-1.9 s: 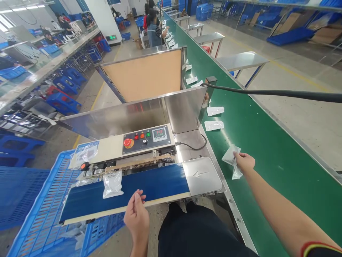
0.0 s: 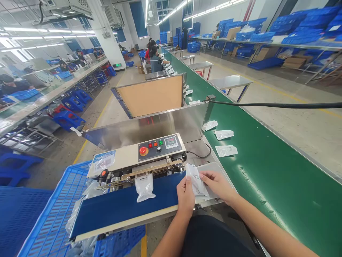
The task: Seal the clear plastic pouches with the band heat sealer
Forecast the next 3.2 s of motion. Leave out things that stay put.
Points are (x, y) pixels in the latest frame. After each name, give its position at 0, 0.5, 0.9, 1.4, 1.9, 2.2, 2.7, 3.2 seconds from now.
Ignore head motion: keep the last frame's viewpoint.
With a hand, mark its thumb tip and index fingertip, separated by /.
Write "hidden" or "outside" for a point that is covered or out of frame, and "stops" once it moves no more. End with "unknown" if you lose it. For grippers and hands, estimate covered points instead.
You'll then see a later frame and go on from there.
clear plastic pouch: (197, 182) (194, 174) (179, 176) (146, 162) (146, 162) (146, 162) (146, 162) hidden
clear plastic pouch: (226, 151) (226, 151) (226, 151) (231, 154) (234, 156) (232, 152) (222, 187) hidden
clear plastic pouch: (224, 134) (224, 134) (224, 134) (224, 134) (225, 134) (220, 122) (200, 169) (178, 177)
left hand: (190, 175)/(197, 178) (189, 167)/(190, 175) (168, 173)/(172, 177) (139, 214)/(137, 211) (144, 223)/(142, 223) (166, 195)/(165, 194) (192, 172)/(197, 178) (174, 171)/(177, 173)
right hand: (198, 173)/(197, 175) (198, 167)/(204, 172) (190, 163)/(193, 168) unknown

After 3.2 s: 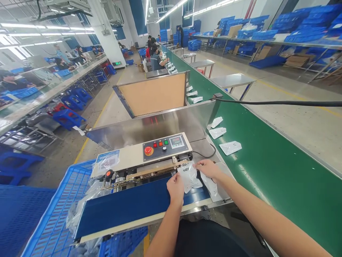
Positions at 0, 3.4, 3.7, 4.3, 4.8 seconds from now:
clear plastic pouch: (230, 148) hidden (223, 191) (226, 184) (215, 186)
clear plastic pouch: (217, 133) hidden (226, 188) (215, 176) (132, 186)

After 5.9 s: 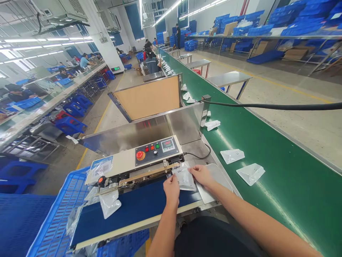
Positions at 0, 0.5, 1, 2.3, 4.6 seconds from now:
clear plastic pouch: (184, 178) (156, 187) (156, 187) hidden hidden
clear plastic pouch: (251, 173) (251, 173) hidden (206, 182) (128, 198)
clear plastic pouch: (232, 156) (232, 156) hidden (183, 177) hidden
left hand: (176, 172)/(179, 179) (143, 204)/(143, 203) (154, 196)/(153, 195) (177, 172)/(180, 178) (131, 229)/(133, 229)
right hand: (186, 169)/(190, 174) (254, 160)/(277, 166) unknown

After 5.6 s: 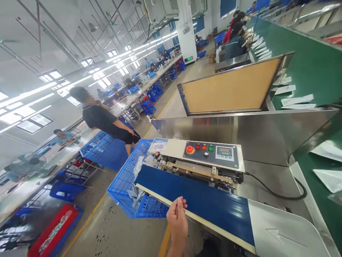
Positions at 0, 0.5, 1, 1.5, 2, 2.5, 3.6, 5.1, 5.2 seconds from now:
clear plastic pouch: hidden (278, 246) (285, 233) (259, 239) (249, 217) (230, 196) (169, 172) hidden hidden
clear plastic pouch: (284, 206) (263, 220) (243, 201) (202, 187) (202, 187) (202, 187) hidden hidden hidden
clear plastic pouch: (331, 180) (331, 180) (331, 180) (331, 180) (331, 180) (331, 180) outside outside outside
clear plastic pouch: (329, 151) (329, 151) (329, 151) (329, 151) (329, 151) (329, 151) (329, 151) (245, 215) (247, 218)
left hand: (180, 199)/(183, 198) (257, 213)/(264, 220) unknown

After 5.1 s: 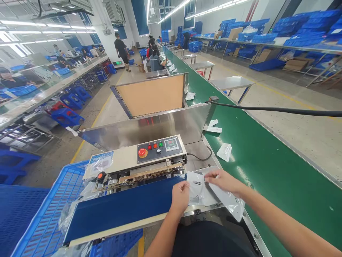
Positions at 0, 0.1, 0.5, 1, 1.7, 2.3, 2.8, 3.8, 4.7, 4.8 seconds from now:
clear plastic pouch: (231, 202) (226, 207) (214, 193) (204, 185) (194, 177) (166, 184) (166, 184) (166, 184) hidden hidden
clear plastic pouch: (196, 187) (197, 189) (190, 177) (165, 185) (165, 185) (165, 185) hidden hidden hidden hidden
clear plastic pouch: (224, 151) (224, 151) (224, 151) (224, 151) (224, 151) (224, 151) (210, 164) (194, 177) (140, 186) (140, 186)
clear plastic pouch: (214, 130) (214, 130) (214, 130) (214, 130) (214, 130) (214, 130) (214, 130) (214, 130) (230, 164) (232, 164)
clear plastic pouch: (213, 123) (213, 123) (213, 123) (213, 123) (213, 123) (213, 123) (213, 123) (213, 123) (231, 153) (233, 147)
left hand: (190, 180)/(191, 188) (191, 181)/(194, 188) (185, 171)/(187, 179) (178, 188)/(176, 183) (187, 170)/(188, 180) (152, 186)/(151, 185) (176, 188)/(176, 187) (184, 171)/(185, 178) (146, 209)/(146, 211) (151, 204)/(150, 206)
right hand: (205, 177)/(208, 179) (202, 182)/(204, 183) (196, 170)/(202, 174) unknown

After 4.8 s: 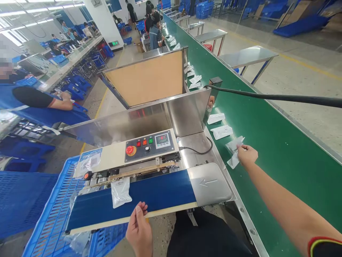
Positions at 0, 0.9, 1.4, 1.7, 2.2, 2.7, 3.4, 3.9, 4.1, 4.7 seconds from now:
clear plastic pouch: (234, 161) (213, 231) (188, 211) outside (181, 214) (171, 192) (98, 202) stops
clear plastic pouch: (235, 144) (180, 211) (156, 196) (60, 222) (60, 222) (60, 222) (60, 222) hidden hidden hidden
clear plastic pouch: (221, 132) (221, 132) (221, 132) (221, 132) (221, 132) (221, 132) (233, 157) (238, 169) (233, 162) (211, 204)
clear plastic pouch: (216, 119) (216, 119) (216, 119) (216, 119) (216, 119) (216, 119) (216, 119) (235, 152) (230, 146) (181, 196)
left hand: (140, 205)/(142, 204) (184, 174)/(186, 179) (159, 177)/(161, 177) (177, 193)/(183, 188) (180, 181)/(181, 194) (170, 170)/(171, 180) (132, 207)/(130, 202) (140, 203)/(139, 201) (157, 192)/(156, 188) (182, 174)/(182, 185)
right hand: (238, 145)/(240, 147) (195, 174)/(203, 178) (183, 172)/(187, 167) (181, 188)/(183, 181) (198, 179)/(200, 183) (183, 168)/(185, 174) unknown

